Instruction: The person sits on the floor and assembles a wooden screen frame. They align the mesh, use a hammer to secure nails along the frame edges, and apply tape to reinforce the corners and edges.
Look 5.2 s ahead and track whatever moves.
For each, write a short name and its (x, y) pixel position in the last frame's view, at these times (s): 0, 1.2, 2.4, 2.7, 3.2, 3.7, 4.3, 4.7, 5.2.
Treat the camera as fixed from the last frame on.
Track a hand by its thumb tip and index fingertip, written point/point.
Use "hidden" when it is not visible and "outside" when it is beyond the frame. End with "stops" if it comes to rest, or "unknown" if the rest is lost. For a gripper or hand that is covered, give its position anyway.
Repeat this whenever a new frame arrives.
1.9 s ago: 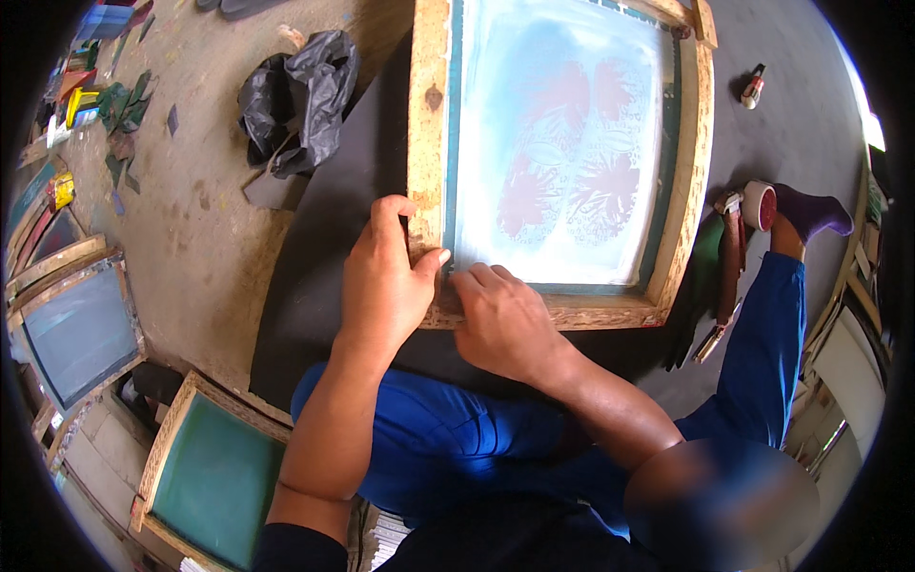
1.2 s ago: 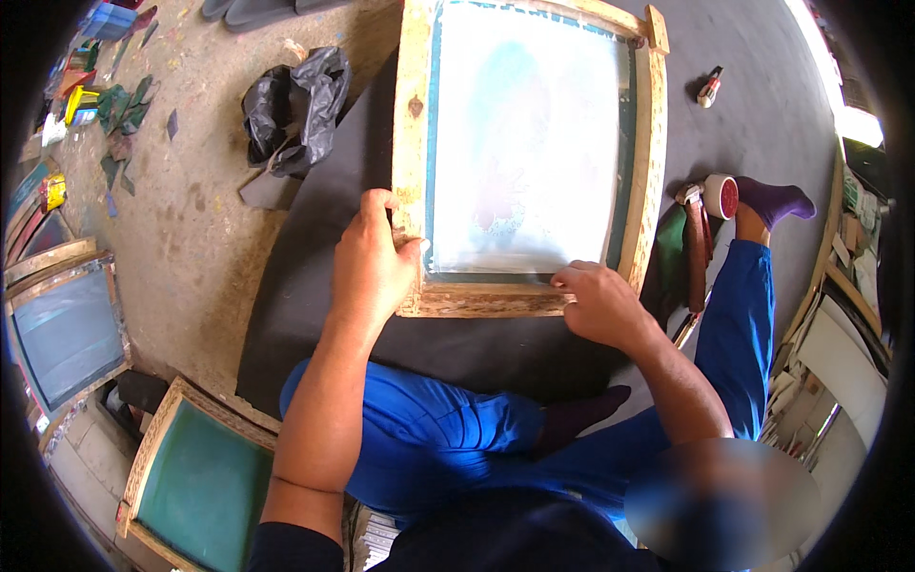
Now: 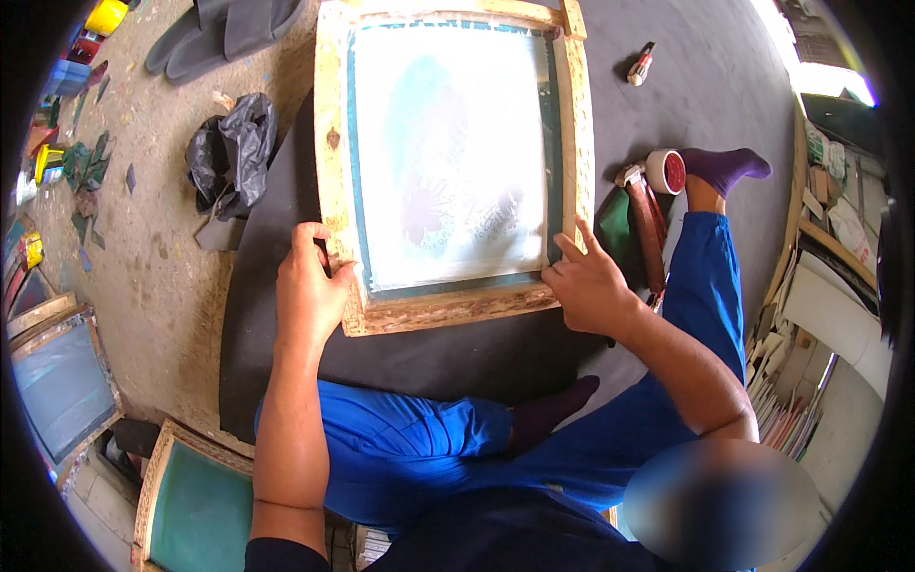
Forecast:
roll of clear tape with red core: (665, 172) (665, 172) (665, 172) (665, 172) (665, 172) (665, 172) (660, 159) (685, 315) (688, 385)
left hand: (350, 265)/(326, 233) (355, 263)/(328, 233) (355, 269)/(327, 238) (353, 266)/(328, 235) (347, 262)/(322, 232) (491, 294)/(480, 274) (529, 290)/(513, 270) (666, 317)/(663, 264) (654, 414)/(654, 359)
right hand: (573, 298)/(556, 272) (471, 315)/(461, 295) (489, 327)/(477, 292) (550, 310)/(541, 285) (507, 316)/(496, 293) (605, 232)/(615, 210) (662, 186)/(663, 174) (690, 338)/(703, 339) (681, 389)/(694, 390)

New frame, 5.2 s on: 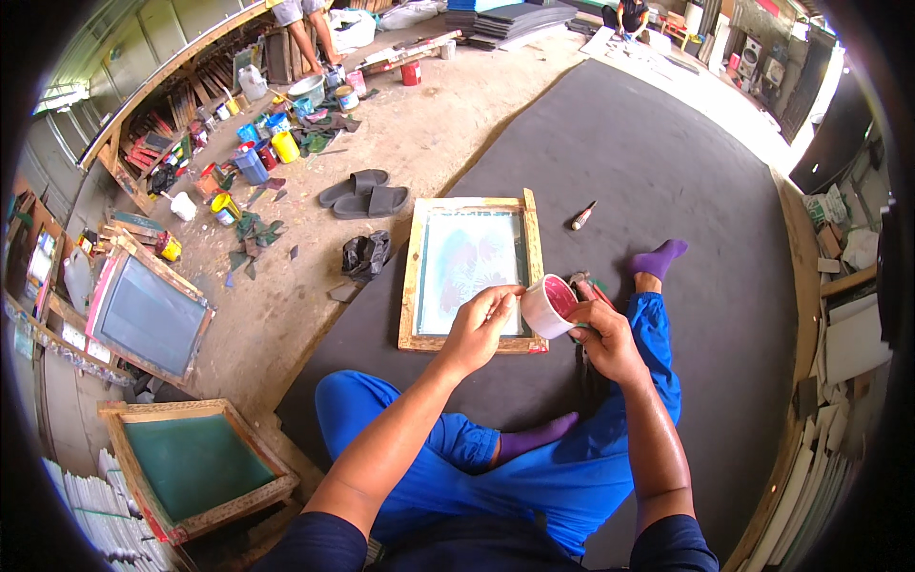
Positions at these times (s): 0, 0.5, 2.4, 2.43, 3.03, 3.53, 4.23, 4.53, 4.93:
roll of clear tape with red core: (550, 306) (548, 317) (569, 348) (571, 347) (570, 345) (565, 339) stops
left hand: (511, 297)/(521, 292) (526, 311)/(515, 306) (417, 345)/(415, 349) (416, 345)/(414, 348) (411, 341)/(408, 339) stops
right hand: (571, 333)/(570, 321) (568, 341)/(569, 329) (563, 365)/(565, 339) (564, 363)/(565, 337) (559, 360)/(567, 336) (561, 349)/(557, 333) (584, 316)/(586, 310) (603, 307)/(606, 305) (611, 300)/(616, 302)

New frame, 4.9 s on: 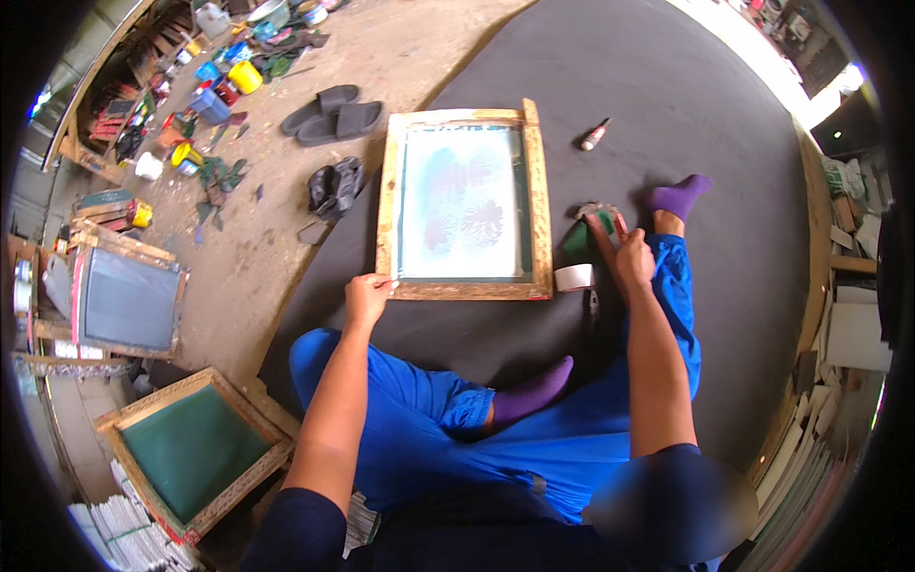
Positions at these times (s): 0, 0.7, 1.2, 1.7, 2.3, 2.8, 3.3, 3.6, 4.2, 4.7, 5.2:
roll of clear tape with red core: (573, 277) (573, 277) (573, 277) (573, 277) (579, 286) (603, 258) (633, 223) (631, 234) stops
red utility knife: (620, 227) (552, 291) (551, 290) (550, 309) (586, 268) (619, 254) (616, 224) (616, 242) stops
strip of clear tape: (473, 286) (474, 281) (476, 282) (471, 281) (462, 273) (388, 236) (424, 217) (461, 200) (441, 219) (449, 246) (472, 259)
left hand: (395, 282)/(389, 278) (396, 279)/(390, 277) (398, 278)/(391, 276) (395, 276)/(390, 278) (386, 258)/(387, 260) (363, 212)/(364, 215) (401, 151)/(389, 152) (438, 151)/(428, 147) (391, 177)/(385, 172) (352, 208)/(351, 203) (384, 249)/(381, 240)
right hand: (625, 235)/(630, 237) (553, 308)/(553, 279) (552, 310)/(554, 279) (557, 328)/(557, 298) (580, 293)/(590, 285) (606, 271)/(611, 264) (608, 237)/(619, 225) (560, 230)/(572, 211) (484, 262)/(483, 250) (543, 273)/(544, 268) (561, 259)/(562, 258)

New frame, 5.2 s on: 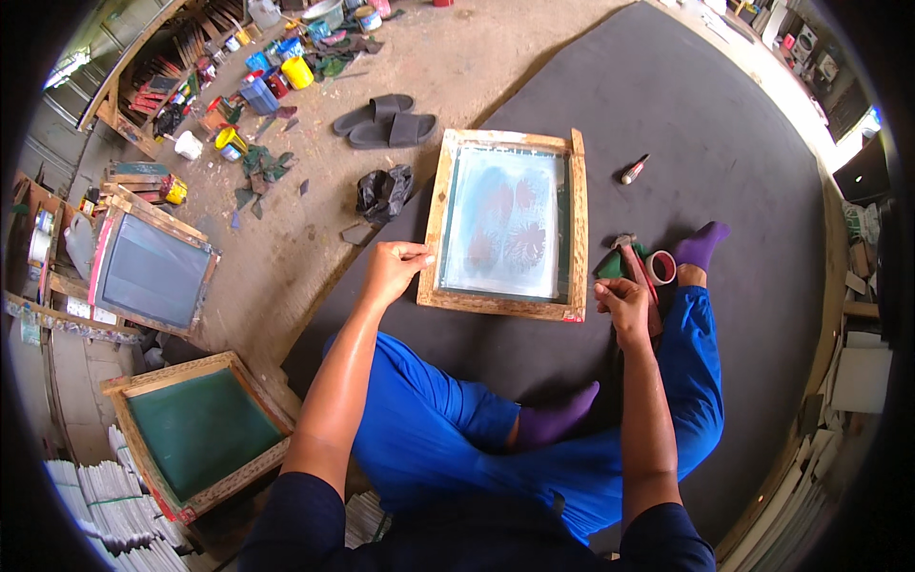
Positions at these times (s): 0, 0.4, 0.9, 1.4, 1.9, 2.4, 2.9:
strip of clear tape: (513, 277) (509, 286) (502, 300) (499, 301) (502, 297) (502, 306) (501, 308)
left hand: (430, 257)/(427, 249) (432, 275)/(428, 262) (432, 288)/(429, 274) (429, 297)/(432, 289) (427, 288)/(430, 281) (433, 297)/(436, 292) (437, 300)/(439, 295)
right hand: (595, 285)/(596, 285) (588, 294)/(590, 294) (583, 309)/(591, 303) (580, 310)/(578, 303) (579, 302)/(577, 297) (577, 314)/(574, 310) (576, 313)/(573, 312)

